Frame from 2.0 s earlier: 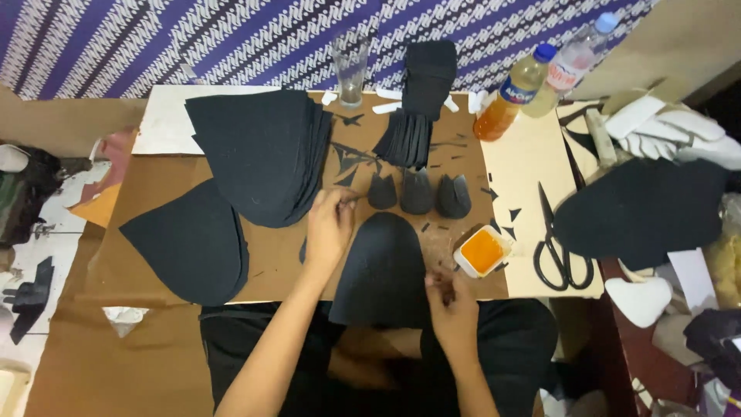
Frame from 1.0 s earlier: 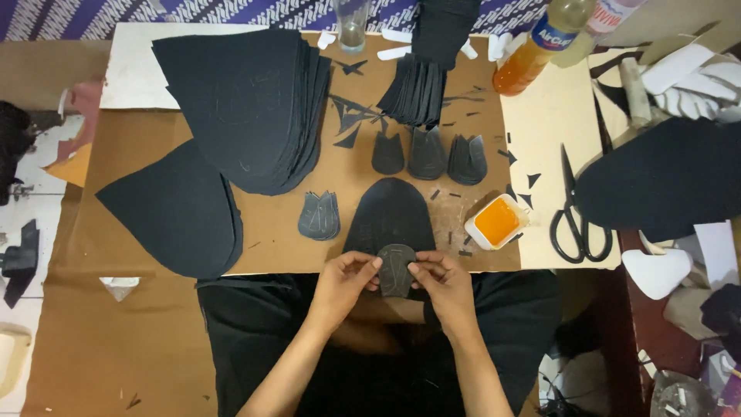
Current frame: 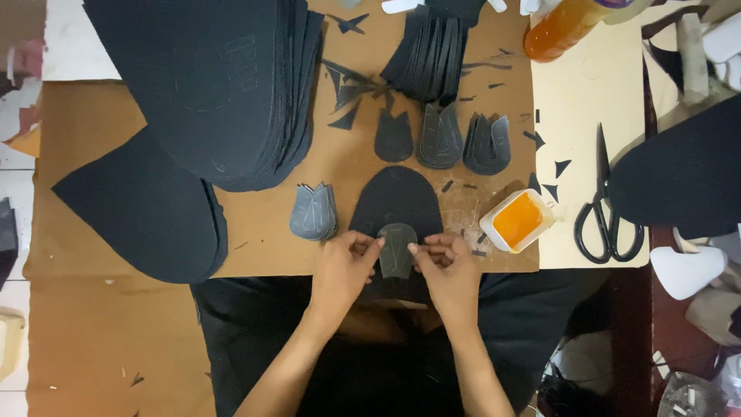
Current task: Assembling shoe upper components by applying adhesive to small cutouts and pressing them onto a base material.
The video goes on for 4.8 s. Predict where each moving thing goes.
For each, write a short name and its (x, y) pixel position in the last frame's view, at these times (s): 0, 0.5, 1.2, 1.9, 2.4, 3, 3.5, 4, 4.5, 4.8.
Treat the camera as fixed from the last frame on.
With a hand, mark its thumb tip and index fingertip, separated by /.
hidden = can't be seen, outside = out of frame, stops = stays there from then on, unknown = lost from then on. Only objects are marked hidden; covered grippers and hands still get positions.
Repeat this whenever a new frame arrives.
left hand: (383, 243)/(378, 248) (383, 233)/(376, 241) (381, 230)/(375, 239) (381, 230)/(368, 235) (379, 239)/(381, 227) (383, 246)/(393, 224) (380, 245)/(389, 227) (384, 248)/(388, 227) (389, 261)/(386, 229) (389, 261)/(387, 229)
right hand: (410, 248)/(424, 242) (411, 237)/(426, 234) (409, 237)/(427, 235) (412, 237)/(432, 230) (415, 238)/(420, 214) (413, 245)/(413, 214) (420, 242)/(420, 208) (405, 260)/(415, 212) (410, 256)/(414, 211) (402, 268)/(418, 213)

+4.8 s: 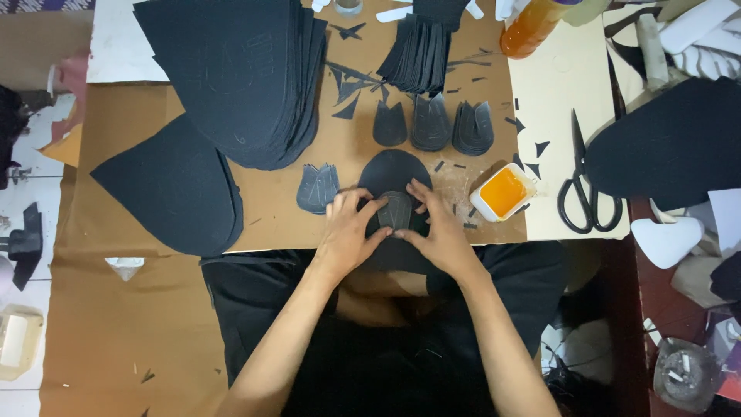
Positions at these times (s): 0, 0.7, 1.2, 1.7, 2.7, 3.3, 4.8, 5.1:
left hand: (389, 231)/(385, 203) (388, 234)/(393, 207) (384, 230)/(391, 203) (390, 230)/(392, 202) (377, 238)/(391, 208) (384, 264)/(389, 236) (383, 228)/(361, 193) (385, 231)/(345, 184)
right hand: (400, 233)/(412, 183) (404, 235)/(409, 198) (404, 234)/(403, 190) (404, 232)/(412, 191) (425, 250)/(423, 212) (410, 250)/(408, 217) (399, 226)/(453, 182) (399, 221)/(456, 184)

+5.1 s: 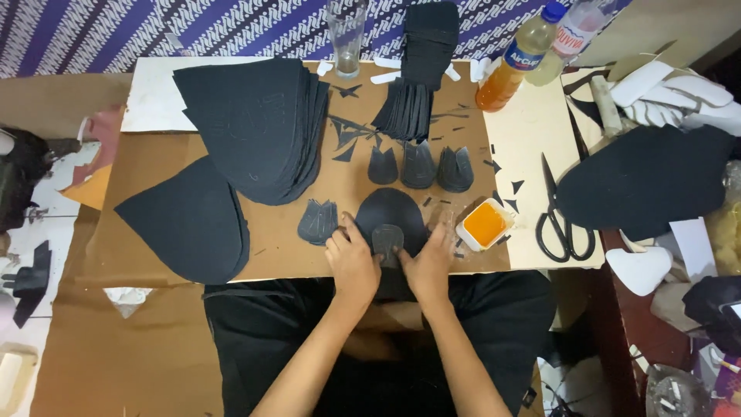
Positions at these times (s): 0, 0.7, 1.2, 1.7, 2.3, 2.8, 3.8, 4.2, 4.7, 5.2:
large black rounded shoe upper panel: (389, 243) (391, 267) (391, 281) (387, 286) (391, 282) (389, 271) (388, 278) (388, 282) (389, 292) (389, 293)
small dark marked cutout: (388, 244) (391, 278) (390, 292) (387, 293) (390, 288) (389, 277) (388, 284) (388, 289) (388, 304) (389, 307)
left hand: (380, 259)/(343, 215) (378, 278)/(377, 264) (380, 285)/(379, 274) (378, 282)/(379, 265) (388, 302)/(386, 261) (390, 307)/(372, 242) (378, 306)/(379, 282) (377, 303)/(378, 285) (371, 301)/(371, 298) (380, 298)/(379, 293)
right hand: (393, 249)/(443, 215) (397, 278)/(408, 243) (391, 289)/(403, 253) (389, 293)/(399, 257) (388, 300)/(400, 257) (393, 308)/(405, 250) (391, 317)/(396, 256) (397, 319)/(400, 262) (395, 311)/(402, 266) (397, 308)/(403, 279)

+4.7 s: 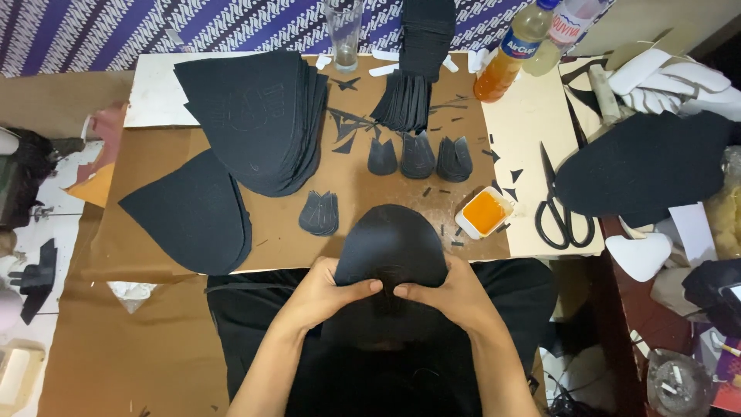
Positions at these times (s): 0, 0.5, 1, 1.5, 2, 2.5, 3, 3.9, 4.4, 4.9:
large black rounded shoe upper panel: (389, 278) (389, 278) (391, 282) (386, 274) (386, 264) (388, 259) (390, 259) (391, 278) (390, 279) (385, 279)
small dark marked cutout: (388, 288) (389, 291) (391, 292) (386, 279) (385, 270) (387, 265) (390, 264) (390, 287) (391, 290) (385, 286)
left hand: (371, 287)/(371, 285) (380, 283)/(379, 279) (378, 286)/(378, 279) (382, 281)/(378, 248) (384, 290)/(370, 235) (386, 294)/(366, 230) (388, 299)/(377, 240) (375, 283)/(373, 283) (384, 283)/(379, 282) (382, 280)/(378, 257)
right hand: (394, 294)/(401, 252) (396, 292)/(403, 264) (385, 287)/(401, 254) (389, 283)/(396, 252) (387, 288)/(394, 250) (386, 291)/(396, 245) (392, 299)/(397, 244) (396, 289)/(402, 259) (390, 284)/(399, 260) (387, 293)/(398, 268)

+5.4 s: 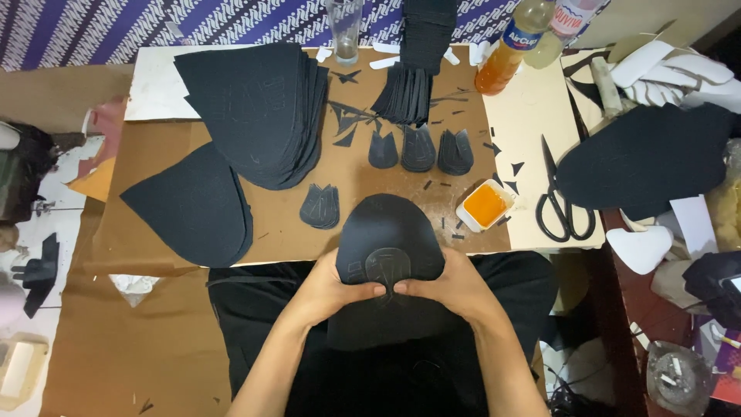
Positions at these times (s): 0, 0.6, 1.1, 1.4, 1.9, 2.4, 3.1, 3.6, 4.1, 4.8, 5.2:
large black rounded shoe upper panel: (389, 269) (385, 270) (387, 224) (381, 225) stops
small dark marked cutout: (387, 273) (385, 274) (382, 222) stops
left hand: (389, 293)/(382, 243) (378, 273)/(375, 264) (366, 224)/(347, 188) (396, 253)/(385, 221) (381, 238)/(382, 218) (376, 242)/(382, 212) (385, 246)/(390, 216) (389, 260)/(387, 232) (377, 239)/(380, 221) (381, 269)/(382, 241) (362, 252)/(347, 230)
right hand: (392, 288)/(399, 252) (389, 298)/(391, 253) (388, 219)/(417, 190) (393, 222)/(419, 186) (395, 232)/(385, 193) (391, 235)/(395, 192) (387, 269)/(394, 235) (396, 237)/(395, 197) (396, 248)/(398, 215) (400, 258)/(389, 221) (394, 246)/(419, 211)

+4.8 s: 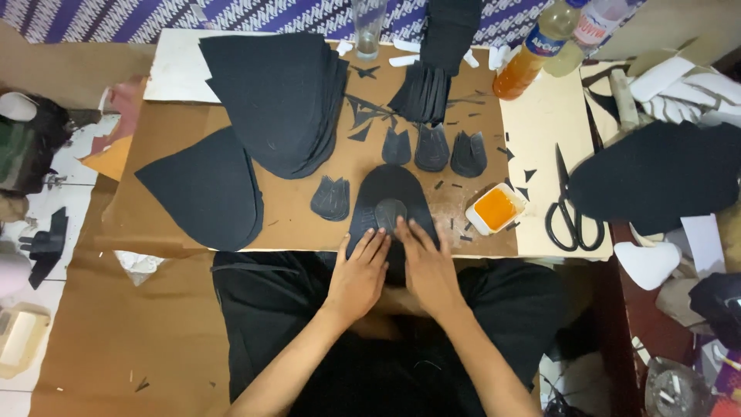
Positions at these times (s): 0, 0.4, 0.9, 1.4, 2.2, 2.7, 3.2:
large black rounded shoe upper panel: (390, 222) (391, 223) (398, 230) (395, 260) (393, 277) (392, 276) (396, 269)
small dark marked cutout: (390, 220) (391, 220) (396, 233) (395, 269) (393, 283) (391, 283) (395, 276)
left hand: (388, 264)/(391, 237) (370, 246)/(357, 223) (382, 248)/(359, 235) (386, 266)/(379, 264) (383, 288)/(382, 272) (388, 304)/(378, 238) (386, 315)/(374, 240)
right hand: (408, 255)/(399, 217) (403, 242)/(430, 209) (409, 226)/(429, 220) (406, 270)/(410, 250) (399, 291)/(409, 269) (395, 303)/(402, 262) (401, 312)/(405, 267)

